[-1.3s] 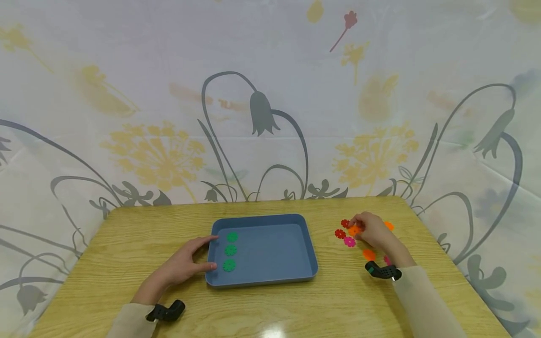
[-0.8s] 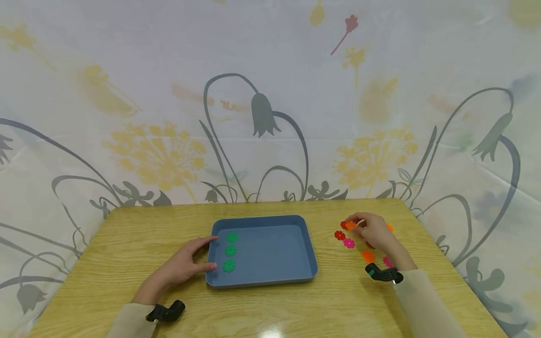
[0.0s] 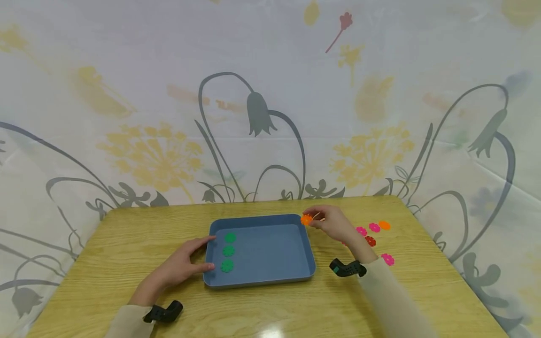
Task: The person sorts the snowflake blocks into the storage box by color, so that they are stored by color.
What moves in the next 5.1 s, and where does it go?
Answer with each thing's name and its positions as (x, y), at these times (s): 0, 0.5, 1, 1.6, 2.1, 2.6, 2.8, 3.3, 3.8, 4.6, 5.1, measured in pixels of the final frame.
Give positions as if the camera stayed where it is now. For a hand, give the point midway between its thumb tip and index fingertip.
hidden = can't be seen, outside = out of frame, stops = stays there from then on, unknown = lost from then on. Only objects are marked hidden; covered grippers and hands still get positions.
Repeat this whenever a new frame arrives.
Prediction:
orange snowflake block: (306, 220) (275, 221) (254, 227) (245, 235) stops
right hand: (308, 219) (277, 219) (257, 226) (248, 233) (248, 233) (247, 233) (246, 235) (248, 234) (261, 223) (335, 227) (362, 246)

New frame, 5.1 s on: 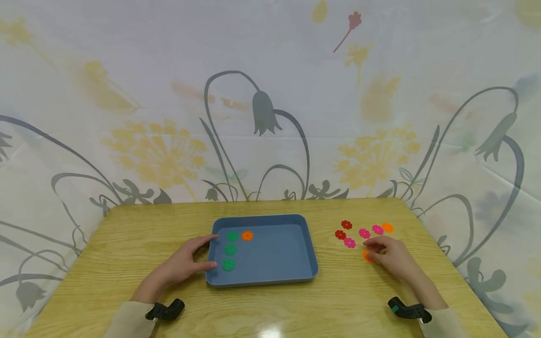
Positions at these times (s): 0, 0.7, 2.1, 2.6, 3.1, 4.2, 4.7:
orange snowflake block: (369, 256) (362, 256) (360, 258) (359, 256) (360, 255) (332, 236) (303, 234)
right hand: (365, 248) (360, 253) (362, 260) (359, 258) (360, 256) (331, 237) (304, 235)

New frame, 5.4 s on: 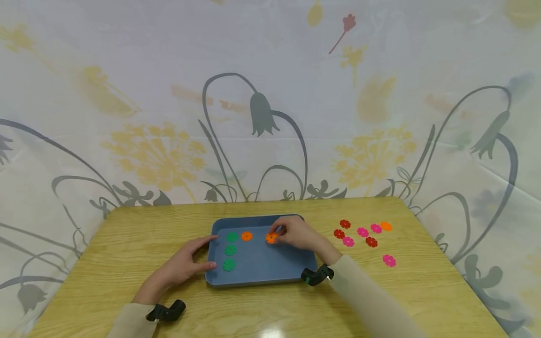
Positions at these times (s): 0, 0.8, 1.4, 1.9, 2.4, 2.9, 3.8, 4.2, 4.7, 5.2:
orange snowflake block: (272, 238) (253, 241) (250, 245) (247, 247) stops
right hand: (273, 237) (255, 238) (253, 241) (250, 243) (250, 243) (250, 243) (283, 216) (332, 213) (385, 220) (387, 224)

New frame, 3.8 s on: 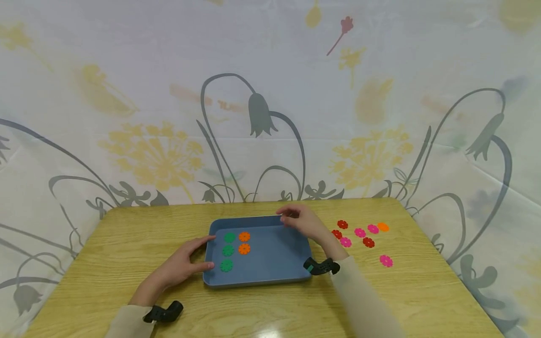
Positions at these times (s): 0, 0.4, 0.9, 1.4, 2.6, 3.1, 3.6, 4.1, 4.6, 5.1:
orange snowflake block: (383, 227) (383, 227) (383, 227) (383, 227) (383, 233) (385, 234) (381, 238) (382, 237) (361, 230) (329, 233)
right hand: (281, 216) (330, 213) (382, 220) (384, 224) (381, 231) (382, 230) (379, 233) (381, 230) (360, 225) (328, 232)

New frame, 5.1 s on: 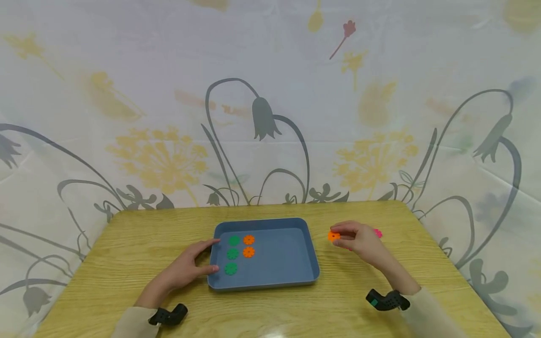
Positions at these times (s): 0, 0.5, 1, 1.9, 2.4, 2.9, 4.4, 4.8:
orange snowflake block: (334, 237) (306, 239) (283, 244) (261, 262) (257, 265) (250, 267) stops
right hand: (333, 235) (306, 239) (283, 245) (262, 258) (259, 261) (254, 260) (271, 239) (303, 224)

